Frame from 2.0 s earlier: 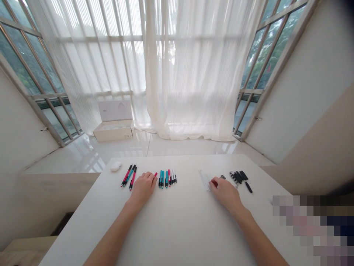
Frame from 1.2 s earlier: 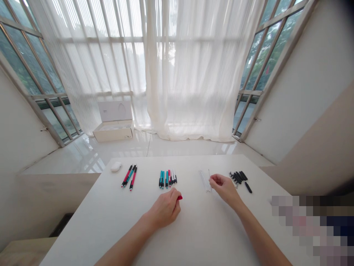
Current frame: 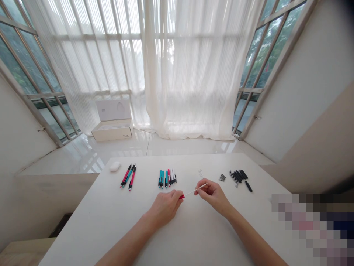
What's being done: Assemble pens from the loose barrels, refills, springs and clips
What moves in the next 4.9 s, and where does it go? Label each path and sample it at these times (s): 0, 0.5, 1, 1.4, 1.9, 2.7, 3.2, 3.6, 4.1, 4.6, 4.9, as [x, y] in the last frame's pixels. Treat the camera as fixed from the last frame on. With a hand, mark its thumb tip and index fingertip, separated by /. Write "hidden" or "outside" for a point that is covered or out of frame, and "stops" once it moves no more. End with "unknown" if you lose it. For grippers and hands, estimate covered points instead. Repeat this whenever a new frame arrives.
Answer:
white pen refill: [196, 189] [186, 199] [184, 200] [184, 197] [184, 197] [185, 199] [186, 197] stops
small pen spring: hidden hidden hidden hidden hidden hidden hidden hidden [220, 180] [207, 182] [191, 196]
right hand: [196, 191]/[197, 192] [188, 203]/[187, 205] [185, 203]/[187, 207] [188, 200]/[186, 203] [190, 199]/[187, 203] [187, 202]/[185, 204] [226, 175]/[226, 177] [245, 179]/[245, 180] [221, 181]/[220, 182] [208, 185]/[207, 187] [192, 198]/[193, 200]

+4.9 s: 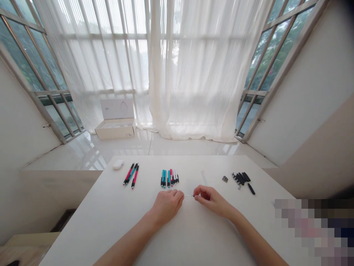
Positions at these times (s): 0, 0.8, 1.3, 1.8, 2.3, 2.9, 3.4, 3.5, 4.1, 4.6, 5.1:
small pen spring: [194, 196] [190, 196] [188, 196] [187, 196] [185, 193] hidden hidden hidden hidden hidden hidden
black pen grip: [252, 189] [252, 189] [251, 187] [250, 185] [194, 194] [190, 196] stops
right hand: [195, 198]/[195, 200] [189, 202]/[189, 204] [236, 177]/[237, 178] [247, 183]/[247, 181] [197, 197]/[194, 196] [192, 200]/[190, 198] [190, 198]/[189, 202] [190, 198]/[190, 205] [191, 198]/[193, 206] [191, 200]/[190, 203] [191, 201]/[189, 201]

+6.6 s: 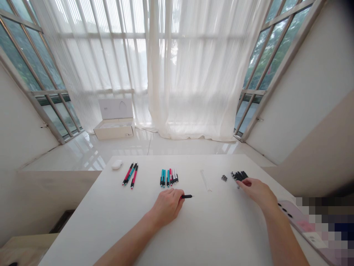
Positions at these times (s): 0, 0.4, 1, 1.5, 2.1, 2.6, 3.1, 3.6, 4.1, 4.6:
pink pen barrel: hidden hidden hidden hidden hidden hidden [181, 192] [181, 192] [185, 193] [147, 176]
black pen grip: [187, 197] [187, 196] [186, 195] [187, 196] [187, 195] [188, 196] [188, 192] [191, 191] [194, 190] [150, 166]
silver pen tip: [238, 187] [230, 183] [193, 194] [192, 195] [191, 195] hidden hidden hidden hidden hidden
left hand: [182, 200]/[183, 199] [182, 200]/[183, 199] [182, 199]/[182, 198] [182, 199]/[183, 199] [183, 199]/[185, 197] [183, 199]/[184, 199] [181, 195]/[184, 192] [179, 193]/[181, 194] [181, 197]/[186, 194] [147, 176]/[150, 173]
right hand: [237, 181]/[241, 187] [228, 182]/[229, 185] [194, 196]/[193, 197] [192, 194]/[194, 201] [192, 196]/[195, 203] [192, 195]/[193, 201] [192, 190]/[199, 201] [195, 189]/[202, 199] [197, 186]/[202, 197] [197, 187]/[202, 196]

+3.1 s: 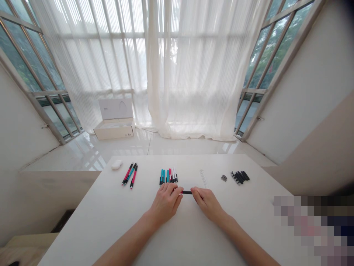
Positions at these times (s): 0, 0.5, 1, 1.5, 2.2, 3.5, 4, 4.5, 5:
pink pen barrel: [180, 192] [181, 192] [184, 194] [146, 176] hidden [138, 181] stops
black pen grip: [188, 192] [190, 192] [193, 190] [150, 167] [139, 169] stops
teal pen barrel: [164, 177] [164, 177] [164, 177] [164, 177] [164, 177] [165, 178] [178, 192] [179, 193] [180, 194]
white pen refill: hidden hidden hidden hidden hidden [209, 180] [210, 178] [206, 182] [199, 187]
left hand: [180, 195]/[184, 192] [179, 193]/[180, 194] [180, 197]/[185, 194] [146, 176]/[150, 173] [142, 177]/[145, 176] [165, 184]/[170, 180] [175, 196]/[179, 195] [176, 197]/[179, 195] [177, 198]/[179, 195]
right hand: [192, 190]/[198, 202] [194, 189]/[201, 199] [197, 186]/[202, 197] [197, 187]/[201, 197] [198, 188]/[202, 196] [212, 183]/[211, 185] [216, 182]/[216, 186] [202, 184]/[203, 186] [195, 189]/[196, 190]

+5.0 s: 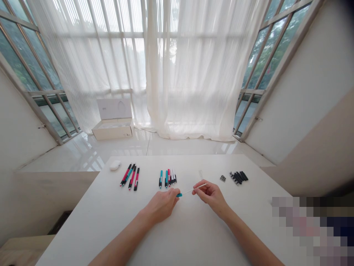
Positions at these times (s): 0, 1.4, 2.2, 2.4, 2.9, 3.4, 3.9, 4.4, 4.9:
white pen refill: [197, 188] [185, 197] [185, 199] [185, 200] [184, 197] stops
small pen spring: hidden hidden hidden hidden [221, 181] [192, 193] [188, 197] [186, 198] [184, 198]
left hand: [176, 199]/[178, 196] [178, 200]/[178, 199] [178, 203]/[176, 206] [178, 202]/[175, 205] [177, 199]/[174, 203] stops
right hand: [194, 190]/[195, 191] [190, 199]/[188, 201] [192, 197]/[191, 200] [214, 180]/[212, 181] [223, 183]/[221, 184] [196, 194]/[195, 196] [191, 199]/[189, 201] [184, 202]/[184, 203] [236, 177]/[236, 179]

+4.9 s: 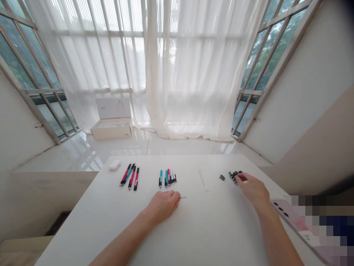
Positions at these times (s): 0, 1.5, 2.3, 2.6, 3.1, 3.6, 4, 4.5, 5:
white pen refill: [183, 197] [183, 198] [182, 199] [182, 199] [180, 192] [180, 190] [180, 191] [180, 192] hidden
small pen spring: [185, 197] [185, 198] [185, 199] [185, 199] [182, 191] [181, 190] [181, 191] [181, 192] hidden
black pen grip: hidden [240, 178] [243, 181] [243, 181] [202, 179] [190, 190] [188, 191] [187, 192] [184, 193]
left hand: [178, 200]/[177, 201] [178, 201]/[177, 203] [178, 202]/[177, 203] [179, 202]/[177, 203] [176, 194]/[175, 197] [176, 194]/[175, 196] [176, 194]/[175, 197] [176, 194]/[175, 197] [176, 197]/[182, 192]
right hand: [236, 177]/[236, 178] [239, 177]/[238, 177] [243, 180]/[245, 181] [242, 181]/[244, 183] [208, 182]/[207, 180] [195, 192]/[193, 191] [194, 192]/[192, 192] [193, 193]/[190, 192] [189, 195]/[187, 195]

